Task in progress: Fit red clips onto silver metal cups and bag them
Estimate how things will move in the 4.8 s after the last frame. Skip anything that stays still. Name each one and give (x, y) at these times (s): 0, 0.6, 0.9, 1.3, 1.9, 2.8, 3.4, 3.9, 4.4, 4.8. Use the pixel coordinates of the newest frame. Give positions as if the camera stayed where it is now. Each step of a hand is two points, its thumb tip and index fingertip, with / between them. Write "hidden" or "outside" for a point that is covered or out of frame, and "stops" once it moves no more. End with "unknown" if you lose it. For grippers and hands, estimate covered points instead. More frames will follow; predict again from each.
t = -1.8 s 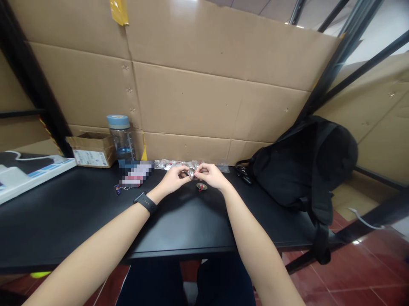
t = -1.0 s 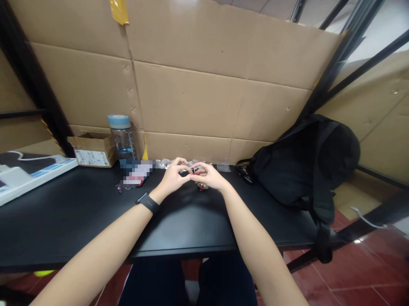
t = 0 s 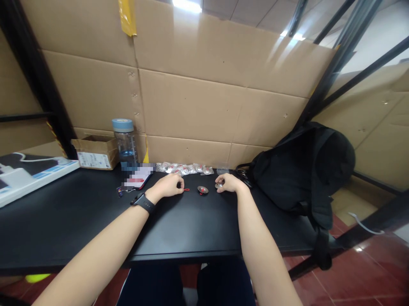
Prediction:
silver cup with red clip: (219, 185) (197, 174) (194, 171) (194, 170) (191, 170) (193, 181) (191, 195) stops
silver cup with red clip: hidden hidden hidden hidden hidden hidden hidden hidden (191, 177) (195, 188)
small clear plastic bag: hidden hidden hidden hidden hidden hidden (180, 171) (177, 173) (191, 176) (194, 183)
left hand: (182, 190)/(183, 190) (192, 178)/(188, 179) (193, 175)/(192, 173) (193, 172)/(193, 173) (189, 171)/(192, 171) (193, 180)/(193, 179) (177, 181)/(182, 175) (175, 178)/(177, 175) (193, 179)/(194, 174) (193, 191)/(196, 175)
right hand: (219, 193)/(216, 183) (194, 183)/(192, 168) (191, 181)/(192, 166) (192, 181)/(193, 165) (189, 179)/(193, 167) (194, 180)/(194, 182) (195, 189)/(195, 192) (200, 183)/(197, 184) (194, 175)/(193, 175) (195, 173)/(194, 176)

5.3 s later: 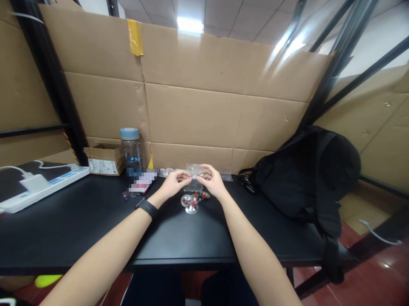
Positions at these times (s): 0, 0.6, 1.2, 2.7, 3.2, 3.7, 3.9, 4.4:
silver cup with red clip: hidden hidden hidden hidden (197, 179) (197, 186) (199, 192) (197, 202)
small clear plastic bag: (194, 177) (194, 178) (192, 178) (225, 176) stops
small clear plastic bag: hidden hidden hidden (209, 179) (197, 179) (198, 187) (199, 187) (194, 176)
left hand: (193, 180)/(192, 178) (191, 178)/(189, 178) (189, 176)/(184, 160) (188, 182)/(191, 177) (193, 181)/(193, 174) (194, 194)/(195, 189) (195, 193)/(195, 190) (191, 179)/(188, 177)
right hand: (197, 177)/(199, 168) (199, 177)/(204, 176) (199, 180)/(203, 166) (213, 183)/(212, 182) (198, 180)/(197, 180) (198, 178)/(196, 181) (199, 176)/(196, 179) (200, 175)/(207, 166)

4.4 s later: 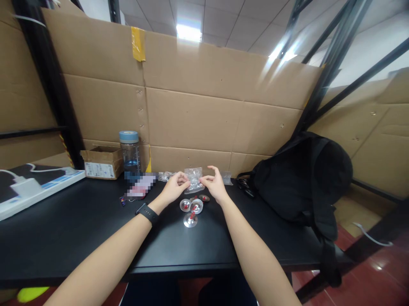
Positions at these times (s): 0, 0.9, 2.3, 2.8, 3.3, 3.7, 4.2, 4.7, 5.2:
silver cup with red clip: hidden hidden hidden hidden hidden hidden (195, 181) (194, 190) (192, 204)
small clear plastic bag: (194, 179) (195, 177) (225, 179) stops
small clear plastic bag: hidden hidden hidden hidden (203, 181) (203, 182) (195, 181) (196, 187) (192, 178)
left hand: (191, 183)/(187, 181) (189, 183)/(188, 168) (190, 189)/(193, 183) (190, 189)/(194, 184) (190, 190)/(193, 185) (190, 191)/(193, 186) (193, 183)/(192, 180) (196, 195)/(196, 192) (189, 182)/(183, 180)
right hand: (200, 179)/(206, 169) (203, 181)/(207, 174) (202, 186)/(200, 176) (205, 186)/(204, 182) (204, 185)/(206, 185) (208, 183)/(207, 183) (197, 181)/(199, 181) (198, 179)/(201, 183) (199, 180)/(205, 176)

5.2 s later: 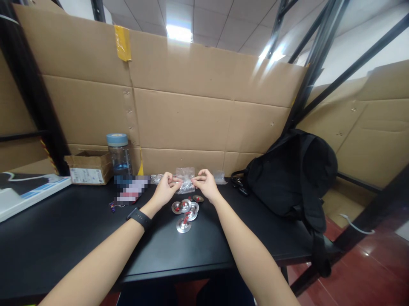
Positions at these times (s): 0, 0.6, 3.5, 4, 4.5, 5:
small clear plastic bag: (185, 179) (187, 183) (216, 177) (215, 176) (219, 176) (219, 176)
left hand: (182, 183)/(176, 181) (185, 190)/(185, 171) (192, 183)/(194, 181) (181, 187)/(184, 178) (179, 187)/(181, 183) (183, 180)/(189, 178)
right hand: (192, 181)/(198, 176) (193, 188)/(192, 169) (217, 179)/(216, 175) (215, 179)/(213, 173) (211, 181)/(208, 175) (201, 181)/(198, 176)

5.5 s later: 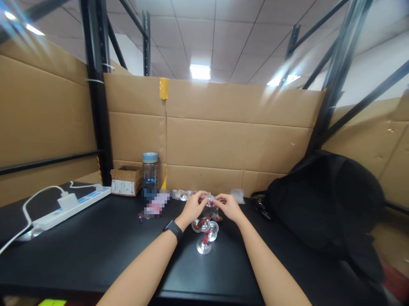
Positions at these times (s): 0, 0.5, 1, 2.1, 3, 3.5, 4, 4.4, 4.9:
silver cup with red clip: (210, 202) (210, 203) (210, 215) (225, 230) stops
small clear plastic bag: (210, 205) (210, 207) (213, 198) (212, 207) (208, 203) (237, 198) (237, 199) (237, 199) (240, 201)
left hand: (208, 199)/(209, 196) (210, 205)/(208, 202) (209, 206)/(208, 202) (206, 210)/(205, 188) (203, 201)/(199, 198) (203, 208)/(206, 203) (202, 209)/(206, 203) (201, 211)/(207, 204) (191, 204)/(195, 198)
right hand: (213, 202)/(214, 203) (214, 203)/(215, 205) (219, 199)/(219, 200) (216, 207)/(218, 191) (215, 209)/(214, 205) (240, 200)/(241, 196) (240, 207)/(242, 198) (234, 213)/(232, 210) (209, 207)/(206, 198)

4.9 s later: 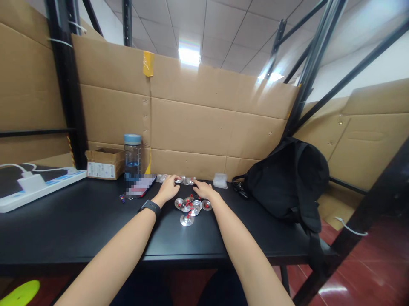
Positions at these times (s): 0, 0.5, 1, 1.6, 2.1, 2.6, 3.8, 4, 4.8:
silver cup with red clip: (189, 181) (202, 189) (205, 182) (198, 186) (197, 199) (203, 212) stops
small clear plastic bag: (189, 181) (202, 190) (205, 182) (199, 189) (198, 185) (197, 180) (219, 181) stops
left hand: (176, 185)/(180, 180) (181, 189)/(185, 183) (187, 185)/(188, 182) (196, 196)/(196, 187) (195, 188)/(195, 189) (192, 181)/(190, 180) (183, 190)/(187, 187) (178, 191)/(182, 188) (170, 186)/(170, 184)
right hand: (193, 188)/(191, 180) (201, 190)/(202, 190) (206, 183)/(204, 179) (201, 181)/(200, 181) (200, 179)/(200, 175) (198, 183)/(199, 182) (223, 183)/(223, 181) (222, 186)/(224, 184) (217, 185)/(217, 182)

